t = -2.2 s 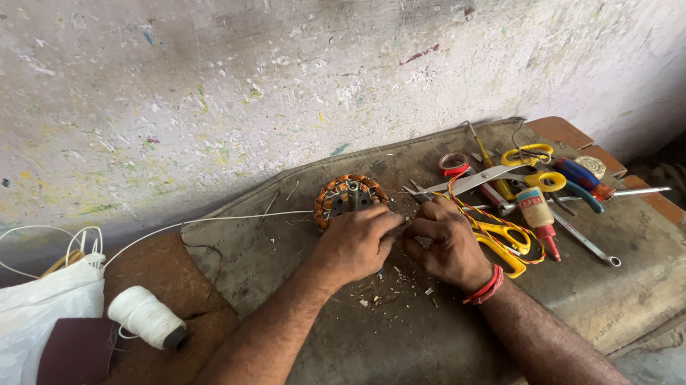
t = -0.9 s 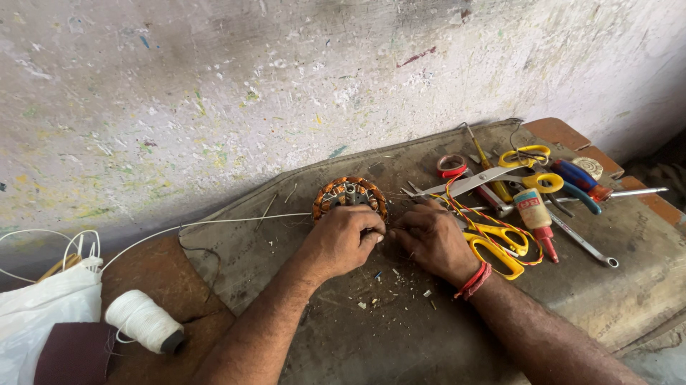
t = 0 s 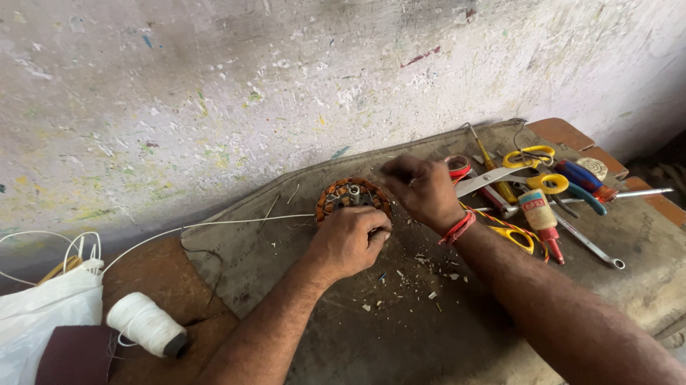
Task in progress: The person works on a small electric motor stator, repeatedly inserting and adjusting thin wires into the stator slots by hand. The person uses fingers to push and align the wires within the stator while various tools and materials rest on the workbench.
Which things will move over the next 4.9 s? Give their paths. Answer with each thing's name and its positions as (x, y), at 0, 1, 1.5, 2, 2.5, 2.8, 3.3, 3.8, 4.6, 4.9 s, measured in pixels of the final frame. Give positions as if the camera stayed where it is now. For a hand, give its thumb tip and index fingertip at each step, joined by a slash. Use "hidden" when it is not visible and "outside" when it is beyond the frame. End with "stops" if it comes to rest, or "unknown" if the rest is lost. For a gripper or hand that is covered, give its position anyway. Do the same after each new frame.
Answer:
thin copper lead wire: (386, 203) (391, 225) (392, 220) (390, 218) (396, 217) (393, 215) stops
left hand: (388, 235)/(387, 229) (389, 229)/(393, 204) (386, 228)/(397, 193) (382, 233)/(395, 190) (387, 230)/(394, 188) (386, 233)/(393, 187) (380, 233)/(391, 185) stops
right hand: (385, 175)/(386, 166) (401, 237)/(399, 227) (404, 233)/(404, 224) (402, 237)/(399, 226) (405, 216)/(405, 215) (412, 230)/(403, 214) (408, 236)/(395, 215) (406, 209)/(407, 210) (398, 216)/(400, 230) (414, 234)/(397, 210)

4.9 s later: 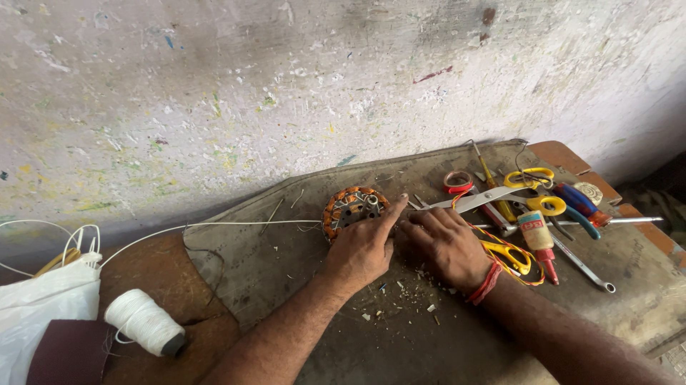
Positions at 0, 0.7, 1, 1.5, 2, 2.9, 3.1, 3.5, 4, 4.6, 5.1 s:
right hand: (422, 247)/(407, 223) (423, 240)/(416, 217) (412, 248)/(408, 232) (420, 248)/(411, 224) (410, 228)/(410, 245) (418, 239)/(419, 226) (420, 252)/(406, 227) (412, 231)/(418, 237) (410, 246)/(410, 232) (495, 321)/(479, 300) (518, 343)/(501, 324)

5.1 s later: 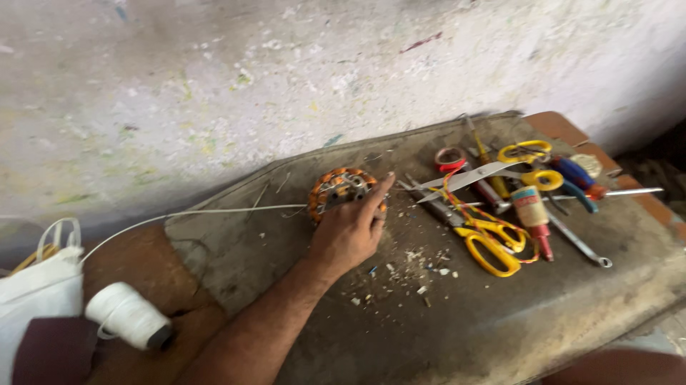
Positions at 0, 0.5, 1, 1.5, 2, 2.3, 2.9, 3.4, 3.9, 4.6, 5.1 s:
right hand: (505, 326)/(489, 306) (563, 216)/(575, 214) (432, 255)/(432, 232) (413, 242)/(397, 217) (396, 218)/(400, 216) (415, 244)/(396, 211) (405, 213)/(415, 219) (400, 234)/(396, 216) (415, 238)/(397, 208) (409, 214)/(408, 205) (401, 236)/(392, 215)

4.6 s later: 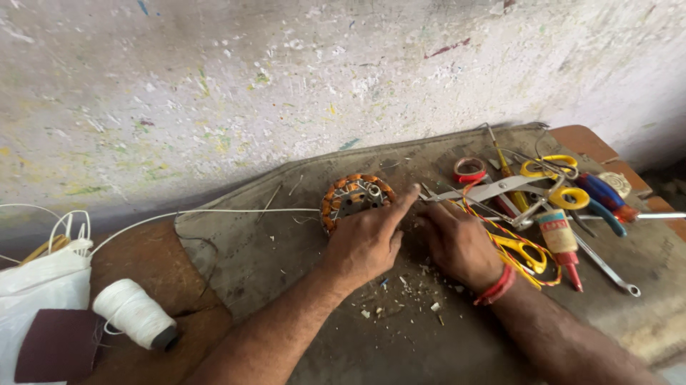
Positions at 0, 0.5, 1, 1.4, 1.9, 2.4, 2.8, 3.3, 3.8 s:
thin copper lead wire: (411, 220) (404, 223) (405, 227) (407, 221) (405, 227) (403, 232) (401, 230) (397, 230) (408, 230)
right hand: (426, 225)/(425, 215) (416, 247)/(409, 225) (409, 226)/(414, 238) (427, 237)/(422, 211) (410, 329)/(399, 318) (432, 253)/(410, 228) (411, 241)/(417, 233) (426, 252)/(410, 228) (420, 230)/(426, 217)

